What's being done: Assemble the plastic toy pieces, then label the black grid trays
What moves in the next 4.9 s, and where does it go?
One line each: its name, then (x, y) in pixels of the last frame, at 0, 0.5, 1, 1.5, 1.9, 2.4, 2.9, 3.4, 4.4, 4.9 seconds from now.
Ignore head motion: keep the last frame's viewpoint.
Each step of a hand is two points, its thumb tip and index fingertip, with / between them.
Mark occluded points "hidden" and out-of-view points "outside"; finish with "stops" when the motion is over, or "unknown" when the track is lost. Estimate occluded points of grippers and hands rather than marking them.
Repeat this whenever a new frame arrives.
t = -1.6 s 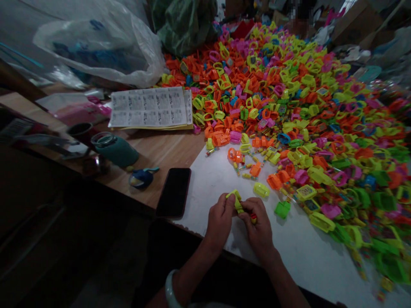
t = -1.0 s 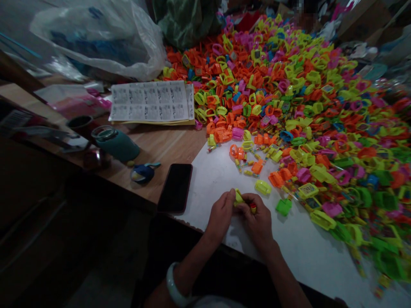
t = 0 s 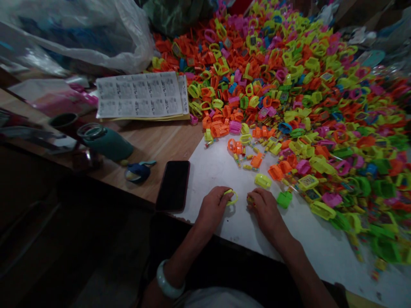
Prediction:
yellow plastic toy shell: (231, 198) (235, 202) (236, 203) (232, 212) (234, 216) (240, 212) hidden hidden hidden hidden
orange plastic toy shell: (239, 149) (239, 149) (239, 149) (239, 149) (239, 149) (239, 149) (239, 149) (238, 154) (236, 166) (231, 193)
orange plastic toy shell: (232, 145) (232, 145) (232, 145) (232, 145) (232, 145) (232, 145) (232, 145) (223, 156) (238, 174) (233, 167)
left hand: (231, 192)/(233, 193) (236, 198)/(239, 198) (236, 197)/(239, 199) (236, 202)/(236, 210) (237, 207)/(235, 217) (241, 198)/(240, 211) (228, 170)/(229, 174) (216, 168)/(213, 160) (225, 176)/(228, 174) (229, 184)/(236, 186)
right hand: (250, 203)/(245, 196) (246, 205)/(244, 200) (247, 208)/(242, 201) (244, 215)/(238, 205) (243, 217)/(239, 210) (247, 214)/(242, 209) (301, 167)/(303, 156) (228, 158)/(225, 154) (245, 175)/(243, 167) (233, 199)/(232, 197)

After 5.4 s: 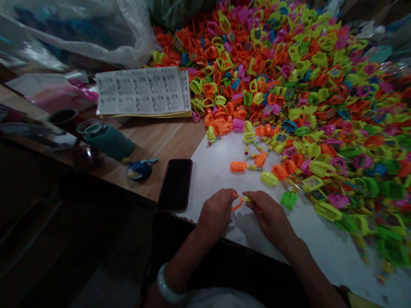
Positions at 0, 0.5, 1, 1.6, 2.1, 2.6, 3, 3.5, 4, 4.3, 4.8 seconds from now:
orange plastic toy shell: (237, 202) (236, 203) (236, 215) hidden hidden hidden hidden hidden hidden hidden hidden
orange plastic toy shell: (238, 167) (238, 167) (238, 167) (237, 165) (239, 189) (237, 198) (237, 198) (235, 200) (241, 206) (323, 152) hidden
left hand: (235, 198)/(237, 197) (235, 197)/(236, 199) (237, 204)/(235, 216) (231, 176)/(232, 176) (237, 181)/(241, 184) (236, 192)/(237, 194) (235, 192)/(236, 194) (234, 194)/(235, 200) (241, 190)/(240, 204) (224, 163)/(223, 162) (215, 141)/(216, 141)
right hand: (250, 206)/(242, 196) (249, 207)/(240, 203) (241, 217)/(242, 220) (245, 168)/(240, 164) (234, 199)/(233, 195) (246, 200)/(244, 188) (246, 202)/(238, 193) (243, 207)/(237, 194) (251, 209)/(251, 208) (300, 169)/(310, 156) (252, 173)/(251, 173)

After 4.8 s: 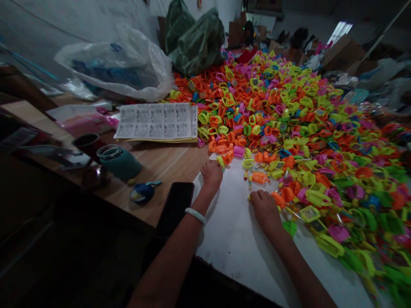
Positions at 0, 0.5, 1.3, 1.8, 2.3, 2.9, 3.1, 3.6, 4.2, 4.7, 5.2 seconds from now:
yellow plastic toy shell: (220, 161) (244, 207) (236, 228) (236, 231) (244, 240) hidden hidden hidden hidden hidden hidden
orange plastic toy shell: hidden (231, 167) (231, 167) (231, 167) (231, 167) (232, 165) (233, 178) (239, 219) (237, 229) (236, 241) (297, 198)
left hand: (219, 166)/(219, 166) (240, 208)/(241, 207) (236, 223)/(238, 228) (236, 225)/(236, 233) (248, 228)/(244, 240) (232, 166)/(229, 164) (229, 177)/(230, 177) (234, 212)/(240, 207) (234, 224)/(239, 223) (234, 227)/(235, 238) (233, 197)/(233, 202)
right hand: (253, 199)/(252, 200) (251, 207)/(242, 201) (250, 232)/(240, 220) (247, 241)/(237, 227) (255, 239)/(254, 240) (251, 184)/(250, 181) (256, 188)/(253, 185) (234, 230)/(235, 221) (248, 228)/(239, 217) (242, 242)/(242, 241) (298, 214)/(306, 209)

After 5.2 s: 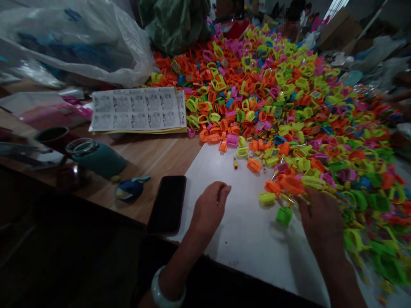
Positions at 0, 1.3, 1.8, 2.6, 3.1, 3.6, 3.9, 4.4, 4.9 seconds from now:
orange plastic toy shell: (223, 146) (223, 146) (221, 148) (228, 218) (232, 213) (233, 224) (234, 227) (231, 236) (234, 243)
small yellow and red toy insert: (236, 163) (214, 157) hidden hidden (252, 229) (248, 226) (247, 226) hidden hidden
left hand: (227, 189)/(227, 193) (199, 204)/(207, 194) (200, 204)/(208, 196) (229, 205)/(234, 209) (231, 214)/(234, 205) (233, 220)/(232, 227) (234, 222)/(231, 232) (235, 222)/(229, 241) (241, 230)/(232, 246)
right hand: (293, 201)/(301, 196) (225, 160)/(224, 157) (225, 150)/(219, 144) (240, 225)/(229, 217) (238, 227)/(239, 220) (244, 224)/(240, 218) (246, 223)/(240, 218) (243, 238)/(237, 228) (246, 244)/(243, 242)

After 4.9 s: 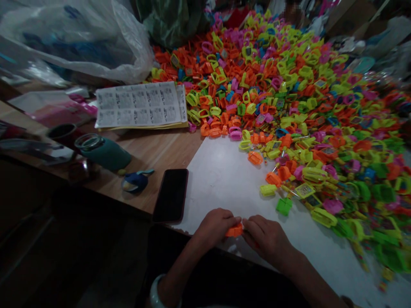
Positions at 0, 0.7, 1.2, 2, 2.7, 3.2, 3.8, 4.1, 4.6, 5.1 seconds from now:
orange plastic toy shell: (234, 230) (234, 224) (240, 224) (241, 224) hidden hidden hidden hidden hidden hidden
orange plastic toy shell: (255, 158) (255, 158) (255, 158) (255, 158) (255, 158) (237, 178) (237, 205) (231, 204) (237, 213) (234, 219)
left hand: (240, 218)/(232, 232) (239, 212)/(233, 226) (244, 212)/(239, 225) (246, 212)/(240, 227) (232, 193)/(235, 200) (225, 183)/(231, 188) (238, 199)/(241, 208) (229, 199)/(231, 205) (233, 209)/(234, 211) (233, 210)/(232, 221)
right hand: (245, 231)/(243, 229) (244, 223)/(243, 224) (250, 224)/(247, 223) (249, 224)/(249, 220) (320, 182)/(326, 171) (249, 176)/(242, 176) (246, 205)/(242, 193) (252, 210)/(246, 204) (248, 213)/(241, 206) (244, 227)/(238, 214)

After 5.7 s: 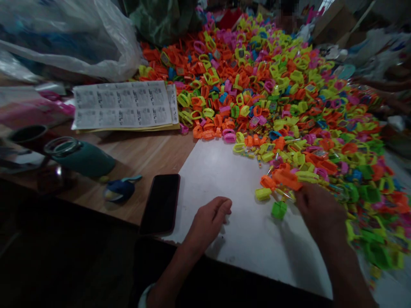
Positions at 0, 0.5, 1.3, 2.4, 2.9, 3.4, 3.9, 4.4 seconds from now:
yellow plastic toy shell: (263, 194) (263, 194) (263, 194) (263, 194) (263, 194) (263, 194) (263, 194) (255, 203)
yellow plastic toy shell: hidden hidden (240, 182) (233, 194) (218, 203) (218, 208) (212, 205) (212, 205)
left hand: (229, 203)/(232, 208) (223, 184)/(226, 183) (215, 198)/(212, 183) (230, 197)/(231, 189) (216, 205)/(213, 197) (215, 205)/(220, 191) (238, 217)/(245, 209) (241, 205)/(242, 196)
right hand: (294, 193)/(299, 189) (246, 142)/(254, 134) (256, 186)/(251, 181) (244, 199)/(232, 182) (267, 184)/(265, 177) (246, 209)/(241, 206) (259, 180)/(256, 179) (265, 207)/(260, 205)

